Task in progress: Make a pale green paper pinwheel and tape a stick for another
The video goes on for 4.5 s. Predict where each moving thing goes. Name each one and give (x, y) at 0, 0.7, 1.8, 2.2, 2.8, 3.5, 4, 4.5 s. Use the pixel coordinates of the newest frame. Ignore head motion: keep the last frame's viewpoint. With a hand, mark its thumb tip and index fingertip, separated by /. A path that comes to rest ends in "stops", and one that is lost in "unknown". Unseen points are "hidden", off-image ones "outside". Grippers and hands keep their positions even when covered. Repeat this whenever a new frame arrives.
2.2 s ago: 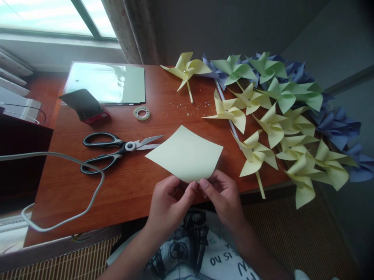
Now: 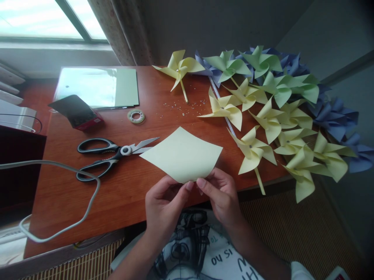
pale green paper sheet: (183, 156) (181, 157) (179, 159) stops
left hand: (193, 185)/(190, 181) (187, 183)/(186, 184) (186, 182)/(186, 179) (185, 181)/(187, 185) (186, 179)/(188, 186) (189, 182)/(190, 182) (189, 182)/(189, 185) (188, 179)/(188, 183)

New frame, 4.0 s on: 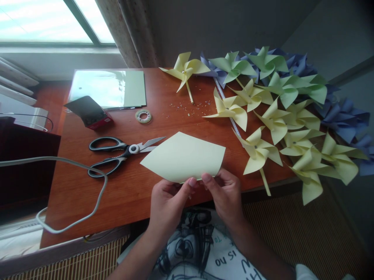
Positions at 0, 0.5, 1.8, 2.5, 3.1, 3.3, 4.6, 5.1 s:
pale green paper sheet: (183, 159) (182, 158) (185, 160) (184, 156) (189, 157) (186, 165) (184, 147) (187, 146)
left hand: (196, 180)/(195, 183) (194, 177)/(194, 181) (194, 177)/(195, 182) (194, 181)/(192, 176) (194, 179)/(192, 177) (195, 186)/(190, 181) (194, 176)/(188, 177) (191, 176)/(187, 180)
right hand: (201, 175)/(200, 179) (199, 178)/(196, 175) (199, 177)/(197, 175) (197, 180)/(195, 176) (196, 177)/(194, 175) (198, 185)/(198, 179) (197, 175)/(197, 172) (197, 177)/(199, 170)

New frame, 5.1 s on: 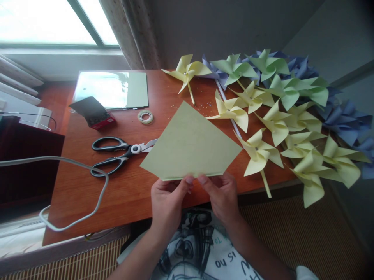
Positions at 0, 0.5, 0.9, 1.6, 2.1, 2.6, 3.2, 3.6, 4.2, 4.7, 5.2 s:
left hand: (192, 177)/(188, 180) (192, 178)/(189, 180) (188, 173)/(186, 177) (178, 171)/(175, 177) (178, 171)/(174, 178) (179, 170)/(174, 175) (180, 170)/(175, 176) (176, 171)/(173, 174) (174, 169)/(172, 173) stops
right hand: (198, 177)/(200, 170) (198, 176)/(199, 174) (204, 176)/(207, 170) (208, 168)/(210, 169) (207, 166)/(207, 170) (207, 164)/(207, 169) (208, 165)/(207, 168) (209, 167)/(209, 169) (206, 169)/(207, 173) stops

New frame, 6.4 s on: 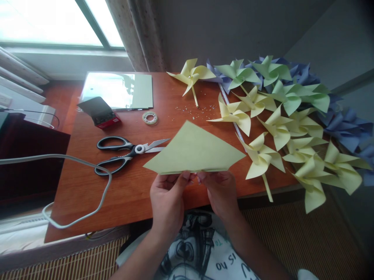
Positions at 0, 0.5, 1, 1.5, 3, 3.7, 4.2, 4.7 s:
pale green paper sheet: (191, 152) (191, 151) (189, 152) (187, 149) (190, 151) (187, 146) stops
left hand: (191, 172)/(183, 168) (191, 173)/(186, 172) (188, 171)/(182, 170) (185, 169)/(178, 167) (194, 171)/(188, 170) (189, 165)/(183, 163) (189, 162)/(182, 160) (189, 160)/(183, 160)
right hand: (197, 173)/(200, 173) (199, 173)/(202, 168) (201, 171)/(206, 170) (218, 169)/(222, 166) (201, 170)/(205, 167) (214, 160)/(218, 162) (200, 161)/(206, 158) (200, 160)/(205, 158)

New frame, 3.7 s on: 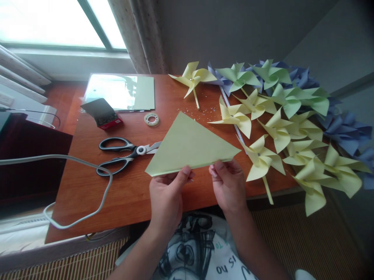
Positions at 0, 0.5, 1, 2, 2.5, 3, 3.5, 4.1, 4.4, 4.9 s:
pale green paper sheet: (189, 148) (188, 147) (187, 147) (189, 148) (191, 151) (190, 153) (194, 154) (191, 156) (194, 157) (191, 162)
right hand: (216, 162)/(219, 164) (202, 163)/(207, 160) (201, 162)/(206, 160) (201, 165)/(205, 160) (200, 161)/(203, 160) (199, 165)/(204, 167) (201, 161)/(204, 164) (199, 164)/(203, 165) (200, 163)/(203, 163) (199, 166)/(202, 165)

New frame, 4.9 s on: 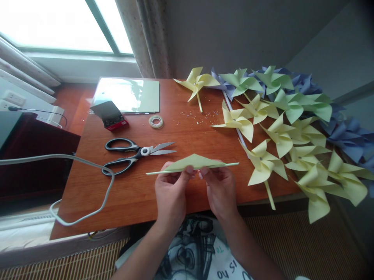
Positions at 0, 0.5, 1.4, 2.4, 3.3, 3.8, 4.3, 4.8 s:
pale green paper sheet: (193, 164) (193, 164) (198, 170) (200, 175) (199, 177) (196, 178) (206, 174) (201, 172)
left hand: (194, 166)/(186, 166) (193, 166)/(186, 168) (196, 172)/(191, 172) (201, 178)/(198, 175) (198, 181)/(198, 179) (198, 182)/(199, 179) (151, 176)/(167, 166) (199, 181)/(198, 190)
right hand: (201, 168)/(204, 167) (201, 170)/(203, 166) (204, 167)/(205, 173) (205, 168)/(207, 176) (206, 169)/(205, 181) (200, 174)/(201, 176) (205, 172)/(207, 177) (196, 175)/(199, 177)

